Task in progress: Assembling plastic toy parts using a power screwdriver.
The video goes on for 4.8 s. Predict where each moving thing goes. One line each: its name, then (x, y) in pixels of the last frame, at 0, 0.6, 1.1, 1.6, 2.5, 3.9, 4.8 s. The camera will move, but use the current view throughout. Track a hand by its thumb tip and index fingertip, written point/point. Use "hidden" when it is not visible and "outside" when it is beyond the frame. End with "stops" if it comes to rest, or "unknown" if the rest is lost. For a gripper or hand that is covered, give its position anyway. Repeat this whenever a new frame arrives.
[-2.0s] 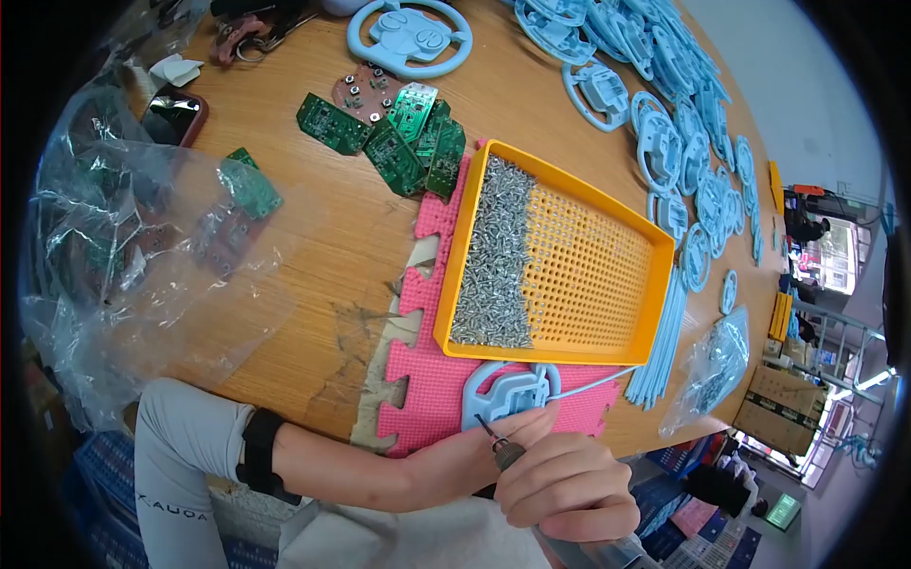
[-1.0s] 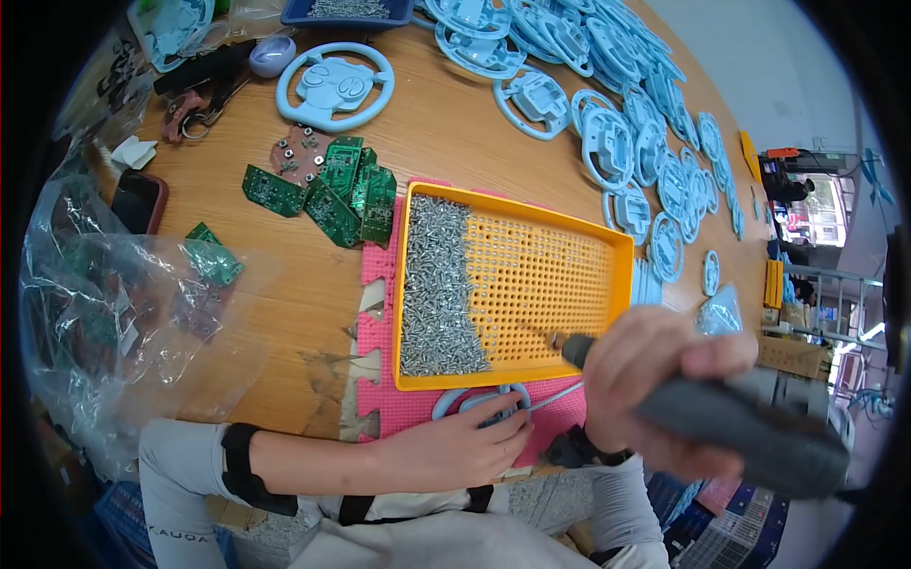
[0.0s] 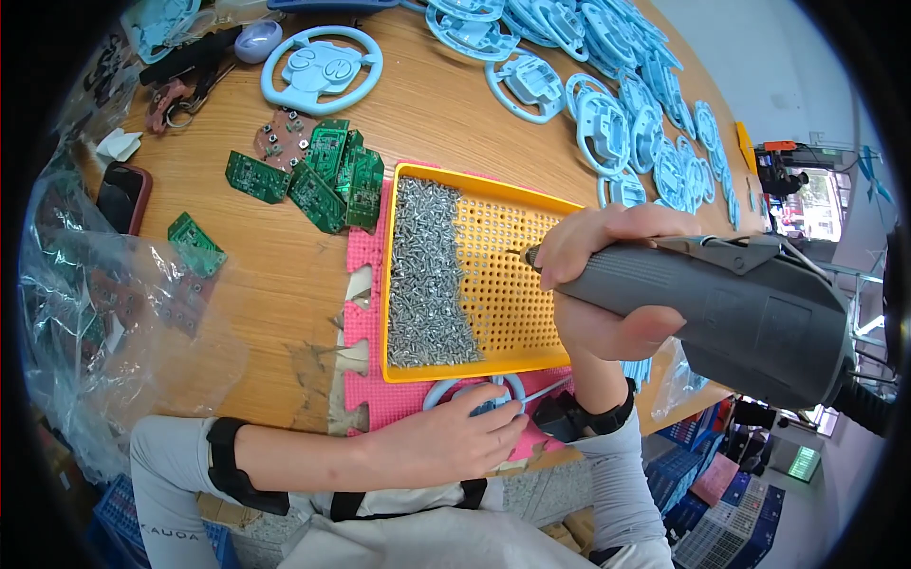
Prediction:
grey power screwdriver: (697, 302) (635, 545) (572, 548) (537, 533) (580, 530) (752, 477) (804, 420)
black screwdriver bit: (514, 253) (508, 483) (482, 478) (486, 477) (493, 475) (600, 496) (623, 499)
small magnetic ring: (525, 256) (529, 490) hidden hidden (509, 481) hidden hidden
left hand: (483, 450)/(512, 428) (487, 457)/(511, 421) (487, 448)/(508, 421) (479, 449)/(511, 420) (489, 462)/(507, 440) (539, 513)/(539, 501) (523, 538)/(537, 537)
right hand: (675, 323)/(610, 197) outside/(635, 561) (546, 551)/(547, 545) (514, 554)/(516, 546) (578, 557)/(585, 540) (810, 499)/(809, 470) (858, 439)/(875, 396)

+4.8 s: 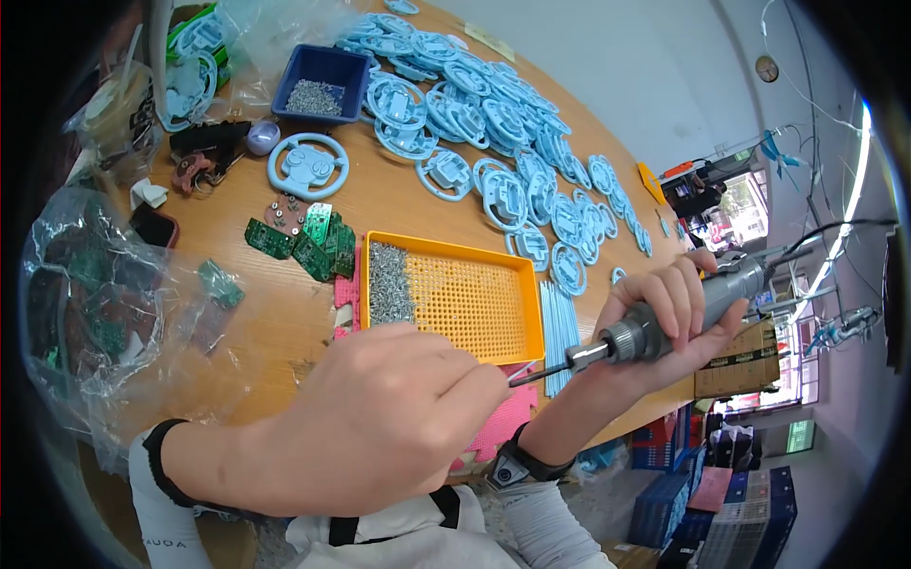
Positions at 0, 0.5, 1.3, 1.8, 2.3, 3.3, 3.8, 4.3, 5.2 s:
grey power screwdriver: (676, 313) (700, 319) (667, 373) (664, 392) (700, 387) (736, 322) (747, 324) hidden hidden
black screwdriver bit: (538, 374) hidden hidden hidden (404, 410) (376, 405) (389, 399) (704, 459) (745, 445)
left hand: (481, 411)/(487, 399) (368, 413)/(367, 404) (495, 455)/(494, 409) (521, 472)/(521, 448) (386, 441)/(382, 423) (371, 425)/(360, 417) (366, 430)/(368, 415) (644, 485)/(677, 471) (675, 517)/(680, 506)
right hand: (747, 306)/(723, 262) (758, 317)/(739, 279) (713, 372)/(690, 341) (709, 386)/(689, 363) (750, 386)/(737, 359) (777, 301)/(772, 284) (782, 298)/(779, 282) unknown

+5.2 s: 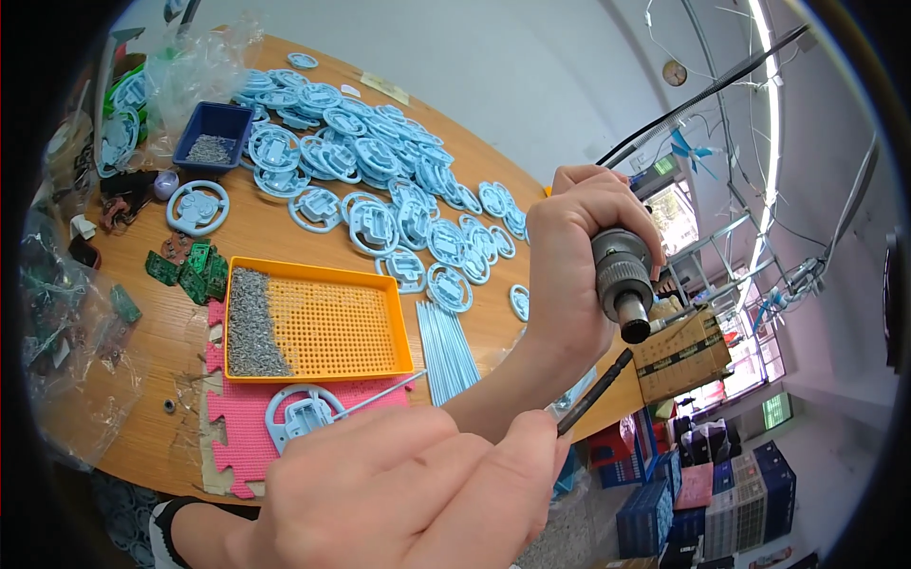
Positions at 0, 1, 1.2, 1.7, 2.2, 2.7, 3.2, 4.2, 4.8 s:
grey power screwdriver: hidden (589, 252) (578, 250) (556, 240) (566, 259) (557, 259) (561, 270) (570, 290) (562, 263)
black screwdriver bit: (594, 393) (542, 356) (517, 321) (476, 289) (441, 313) (420, 327) (400, 321) (427, 338) (428, 345)
left hand: (498, 507)/(494, 488) (454, 419)/(473, 414) (451, 393)/(470, 385) (394, 316)/(385, 331) (394, 328)/(389, 362) (371, 353)/(368, 347) (356, 338)/(359, 332) (389, 360)/(385, 370) (407, 379)/(401, 383)

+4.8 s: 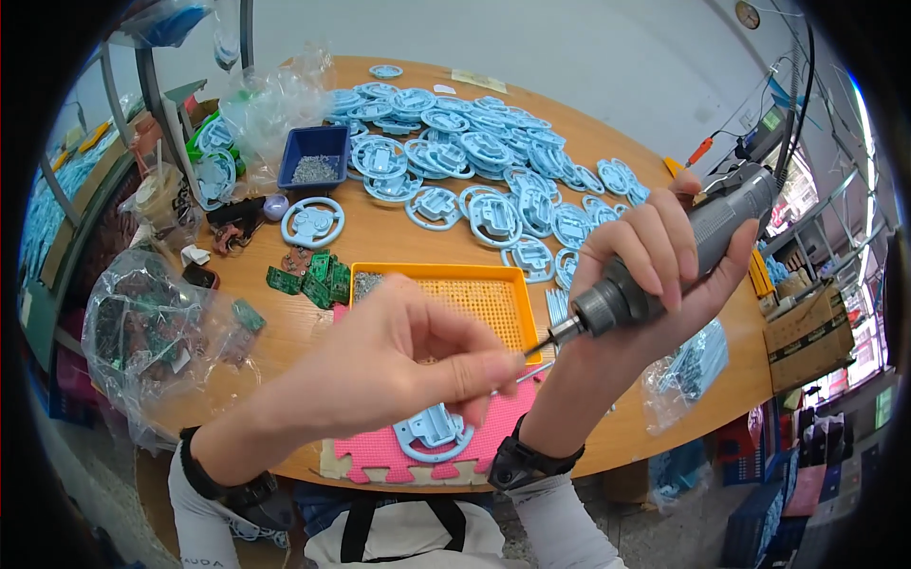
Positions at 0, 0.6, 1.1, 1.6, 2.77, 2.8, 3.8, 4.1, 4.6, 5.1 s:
grey power screwdriver: (676, 249) (667, 259) (641, 246) (623, 238) (710, 285) (707, 284) (656, 304) (630, 312) (620, 285) (631, 270)
black screwdriver bit: (537, 346) (494, 316) (504, 386) (439, 337) (661, 466) (660, 466) (479, 419) (455, 398) (458, 406) (457, 393)
left hand: (515, 380)/(512, 383) (442, 331)/(450, 316) (480, 393)/(486, 440) (422, 352)/(409, 357) (561, 494)/(538, 515) (564, 493)/(539, 514) (455, 434)/(465, 461) (417, 414)/(422, 396) (432, 405)/(435, 453) (453, 411)/(451, 381)
right hand: (761, 239)/(707, 185) (751, 251)/(697, 190) (726, 209)/(671, 166) (721, 223)/(627, 158) (762, 213)/(739, 178) (762, 212)/(737, 176) (753, 279)/(698, 216) (715, 294)/(641, 241) (701, 271)/(636, 235) (699, 256)/(638, 212)

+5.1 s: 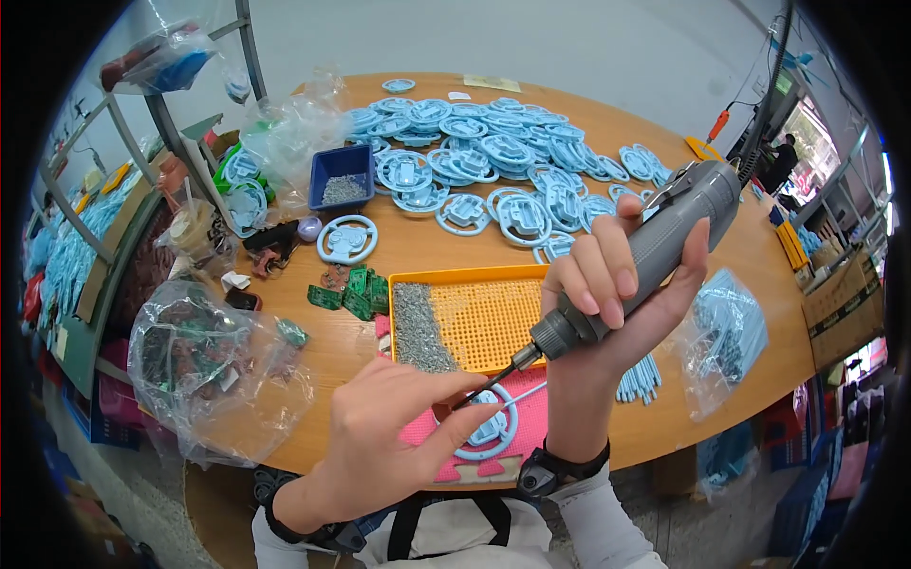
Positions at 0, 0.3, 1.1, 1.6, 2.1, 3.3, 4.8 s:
grey power screwdriver: (641, 256) (639, 263) (706, 225) (703, 218) (711, 210) (687, 205) (657, 203)
black screwdriver bit: (484, 387) (500, 379) (609, 394) (625, 392) (663, 420) (658, 402) (613, 318)
left hand: (484, 406)/(480, 377) (472, 403)/(473, 391) (539, 441)/(543, 440) (567, 442)/(556, 434) (581, 456)/(569, 458) (600, 436)/(590, 443) (515, 438)/(506, 462)
right hand: (708, 234)/(637, 199) (713, 231)/(644, 198) (734, 130)/(713, 115) (718, 125)/(697, 110) (713, 110)/(693, 92) (701, 110)/(680, 91) (695, 128)/(661, 107)

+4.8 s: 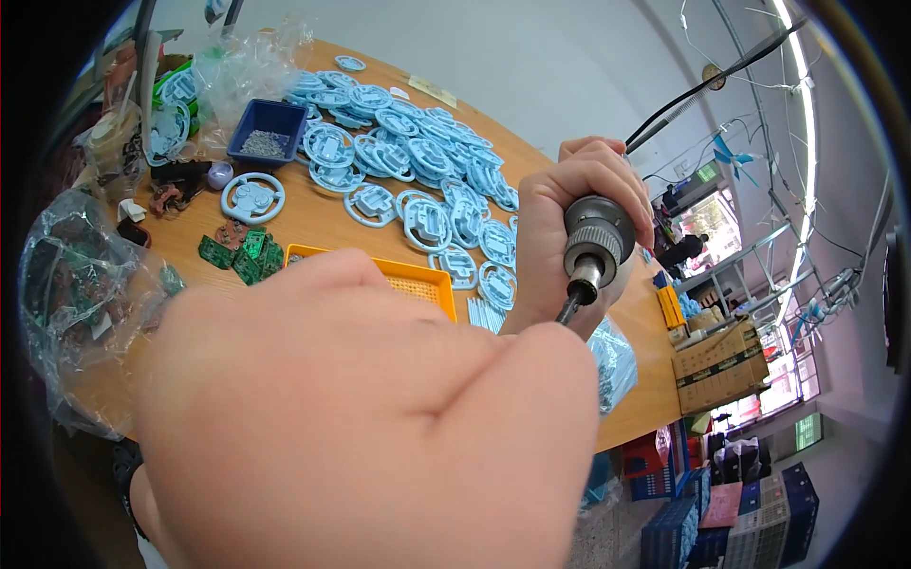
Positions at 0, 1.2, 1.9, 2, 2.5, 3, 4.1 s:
grey power screwdriver: (598, 230) (567, 220) (585, 226) (594, 225) (563, 257) (531, 260) (535, 256)
black screwdriver bit: (568, 310) (473, 284) (460, 293) (469, 299) (475, 290) (468, 304) (469, 303)
left hand: (497, 407)/(501, 428) (382, 317)/(401, 306) (422, 311)/(412, 336) (431, 309)/(424, 341) (367, 331)/(384, 333) (362, 354)/(372, 330) (347, 348)/(360, 325)
right hand: (648, 182)/(632, 156) (647, 187)/(609, 159) (680, 202)/(627, 160) (685, 202)/(631, 162) (552, 249)/(539, 243) (511, 254)/(505, 255) (510, 253)/(502, 261)

